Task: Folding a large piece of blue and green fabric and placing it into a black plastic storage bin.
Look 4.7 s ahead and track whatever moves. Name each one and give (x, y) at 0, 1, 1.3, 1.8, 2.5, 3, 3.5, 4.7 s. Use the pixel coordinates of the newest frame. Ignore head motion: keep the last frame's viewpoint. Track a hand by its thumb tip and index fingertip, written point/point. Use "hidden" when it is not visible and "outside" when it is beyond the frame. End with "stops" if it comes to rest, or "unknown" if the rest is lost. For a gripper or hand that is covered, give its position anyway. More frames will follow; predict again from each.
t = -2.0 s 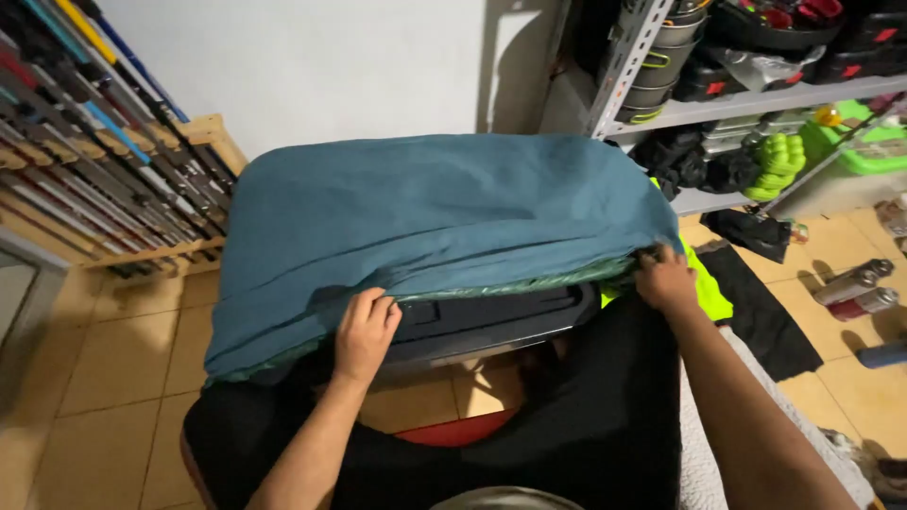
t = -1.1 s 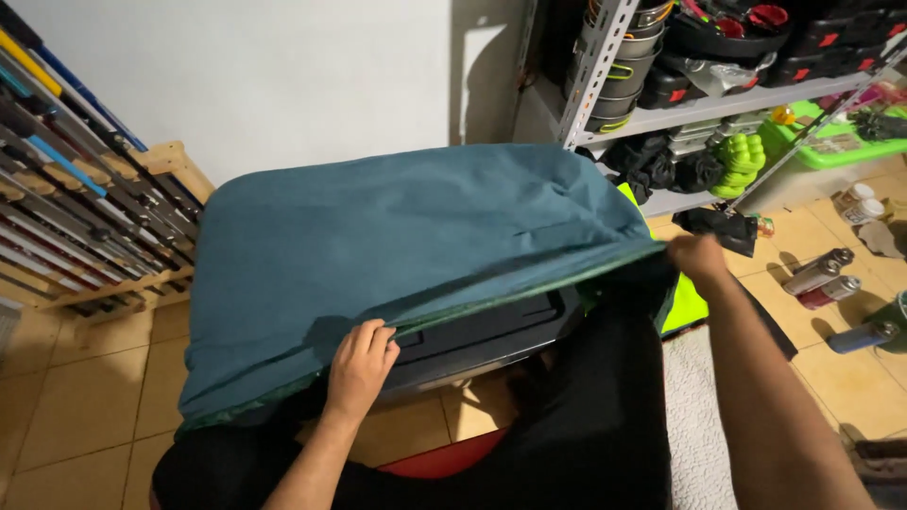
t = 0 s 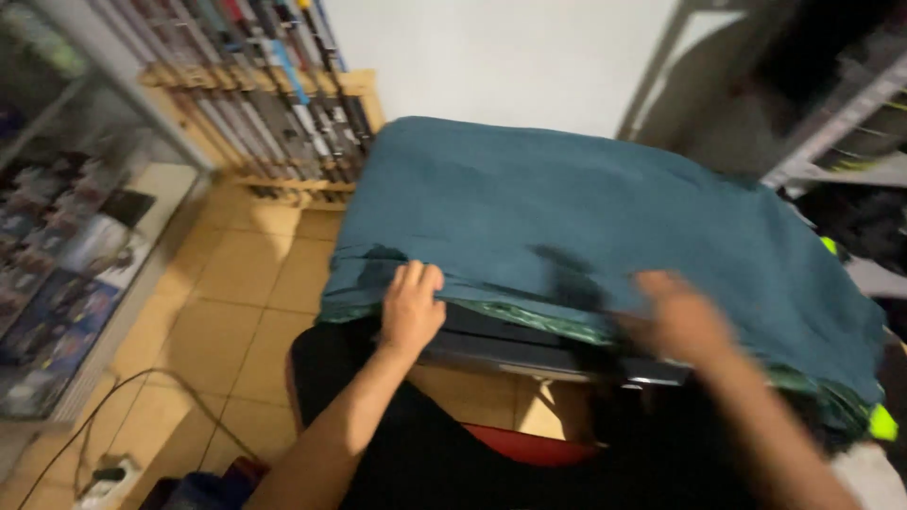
large blue and green fabric: (588, 244) (447, 185) (459, 183) (504, 228) (560, 238) (567, 236) (569, 243) (554, 233)
left hand: (435, 304)/(434, 291) (275, 281)/(275, 262) (299, 263)/(281, 245) (434, 287)/(436, 259) (478, 287)/(478, 284) (481, 306)/(488, 292) (427, 276)/(435, 248) (320, 279)/(300, 250)
right hand: (632, 329)/(636, 285) (592, 207)/(581, 171) (608, 227)/(605, 214) (438, 300)/(417, 222) (556, 314)/(539, 261) (518, 311)/(506, 280) (631, 262)/(635, 256) (700, 288)/(708, 274)

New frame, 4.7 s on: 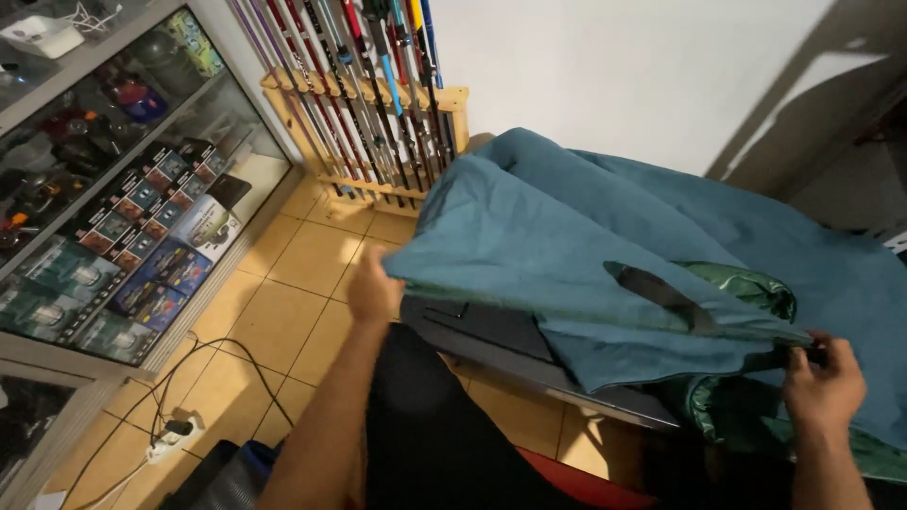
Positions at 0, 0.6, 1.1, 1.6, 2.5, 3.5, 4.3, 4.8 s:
large blue and green fabric: (638, 269) (630, 269) (619, 271) (739, 274) (796, 295) (708, 279) (691, 294) (694, 283)
left hand: (397, 282)/(383, 252) (329, 248)/(330, 251) (292, 248)/(281, 243) (614, 45)/(621, 15) (613, 261)/(596, 242) (416, 235)/(444, 203) (593, 275)/(596, 269) (467, 283)/(468, 277)
right hand: (797, 352)/(809, 338) (706, 305)/(695, 300) (637, 315)/(623, 281) (782, 363)/(784, 336) (827, 220)/(829, 199) (726, 160)/(727, 134) (774, 185)/(772, 164) (763, 186)/(766, 164)

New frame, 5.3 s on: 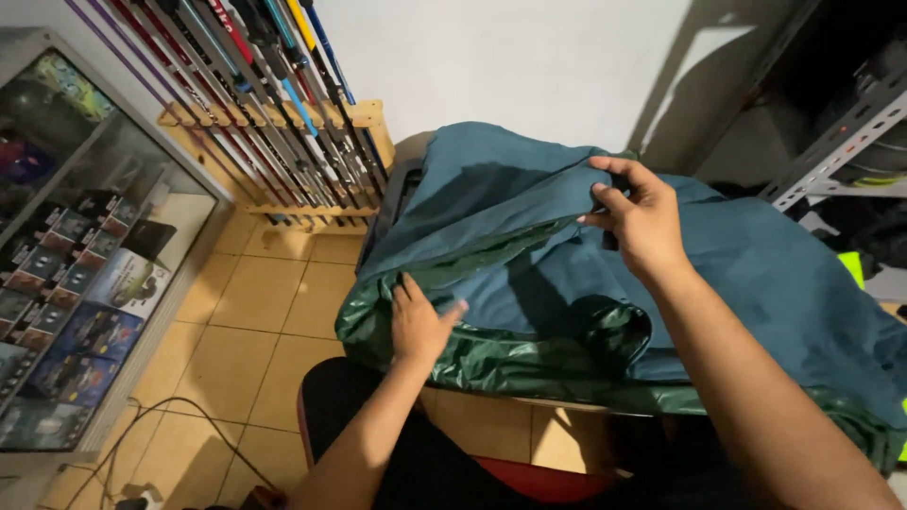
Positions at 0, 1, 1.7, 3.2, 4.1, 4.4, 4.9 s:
large blue and green fabric: (588, 276) (583, 269) (614, 279) (640, 283) (643, 283) (644, 284) (638, 290)
left hand: (454, 306)/(403, 281) (333, 289)/(314, 278) (386, 293)/(370, 279) (449, 341)/(430, 311) (464, 337)/(452, 295) (454, 314)/(453, 303) (427, 309)/(425, 300)
right hand: (601, 188)/(599, 162) (608, 180)/(609, 157) (646, 163)/(642, 155) (853, 362)/(858, 356) (873, 346)/(866, 325) (852, 379)/(879, 368) (853, 386)/(855, 372)

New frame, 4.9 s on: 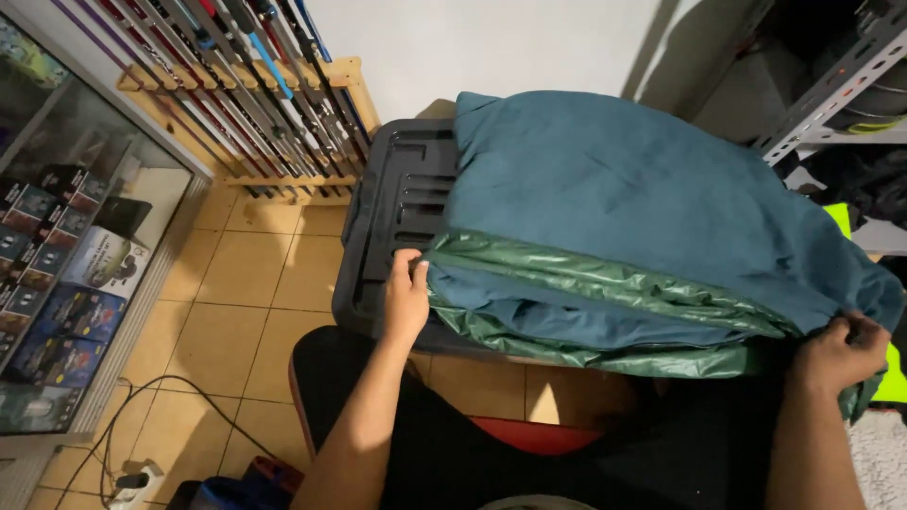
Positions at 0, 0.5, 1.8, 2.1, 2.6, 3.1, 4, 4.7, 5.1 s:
large blue and green fabric: (638, 238) (641, 237) (507, 247) (508, 245) (526, 237) (526, 219) (589, 179) (579, 200) (587, 194)
left hand: (423, 265)/(420, 256) (402, 284)/(412, 258) (355, 284)/(361, 252) (573, 355)/(576, 300) (591, 280)/(597, 285) (644, 171)/(638, 157) (699, 31)/(689, 33) (697, 96)/(651, 125) (675, 93)/(665, 71)
right hand: (846, 326)/(849, 313) (787, 307)/(822, 298) (673, 289)/(684, 275) (692, 397)/(681, 354) (728, 250)/(720, 259) (652, 205)/(655, 206) (759, 182)/(781, 177) (686, 364)/(717, 322) (722, 362)/(717, 337)

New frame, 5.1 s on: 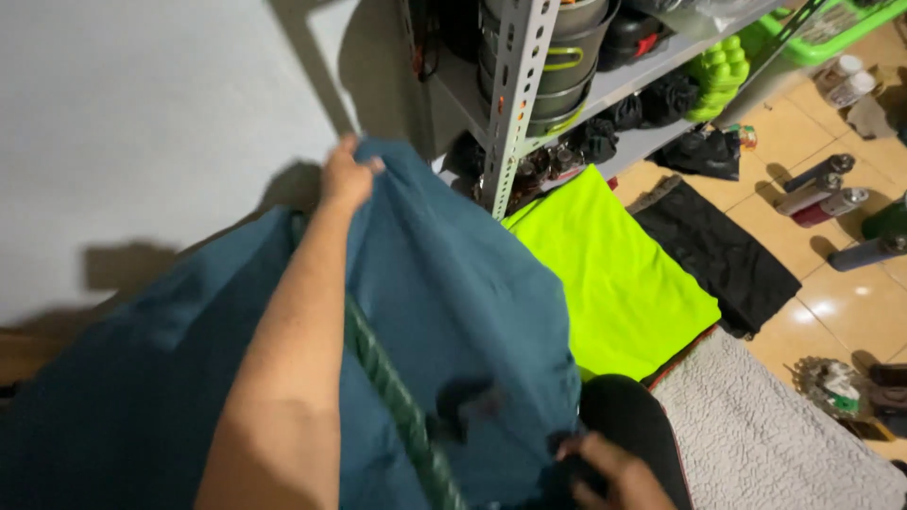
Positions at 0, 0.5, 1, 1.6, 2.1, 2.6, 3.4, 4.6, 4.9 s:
large blue and green fabric: (347, 354) (326, 377) (307, 421) (280, 493) (277, 493) (305, 476) (304, 482) (287, 483) (291, 480)
left hand: (381, 164)/(357, 142) (391, 202)/(362, 157) (514, 466)/(517, 416) (523, 485)/(574, 474) (540, 414)/(553, 413) (574, 436)/(594, 420) (624, 500)/(619, 508) (604, 465)/(617, 456) (606, 479)/(608, 484)
right hand: (574, 484)/(556, 455) (594, 400)/(582, 387) (593, 399)/(584, 378) (589, 441)/(584, 389) (584, 441)/(592, 395) (621, 384)/(618, 365) (624, 433)/(627, 408) (607, 438)/(594, 437) (600, 398)/(584, 410)

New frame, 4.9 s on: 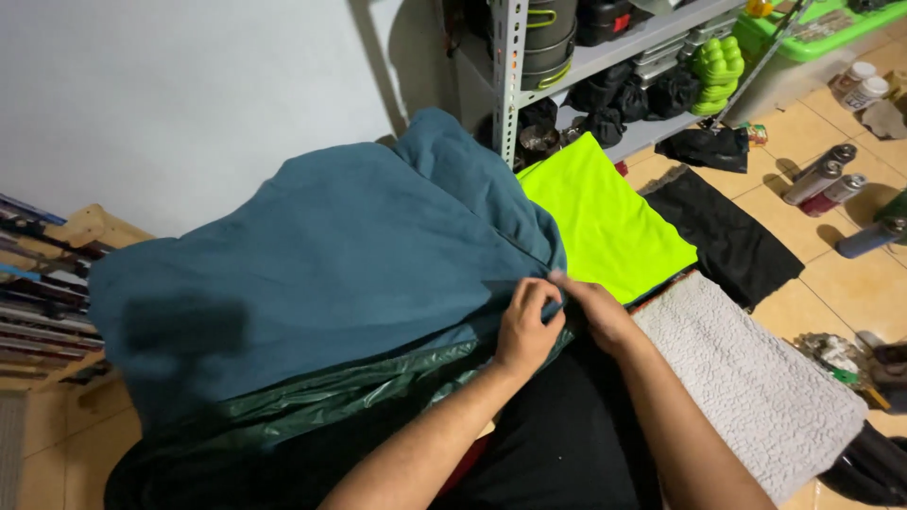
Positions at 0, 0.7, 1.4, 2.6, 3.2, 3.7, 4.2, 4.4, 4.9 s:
large blue and green fabric: (333, 283) (357, 305) (351, 322) (357, 315) (343, 334) (325, 327) (364, 360) (371, 355) (333, 273)
left hand: (557, 309)/(554, 301) (231, 442)/(222, 409) (183, 501)/(158, 502) (170, 489)/(155, 462) outside outside outside outside outside
right hand: (565, 272)/(555, 289) (559, 265)/(562, 281) (538, 284)/(553, 293) (547, 282)/(552, 269) (552, 287)/(563, 290) (600, 287)/(564, 262) (637, 322)/(614, 314) (637, 321)/(623, 315) (547, 134)/(548, 137)

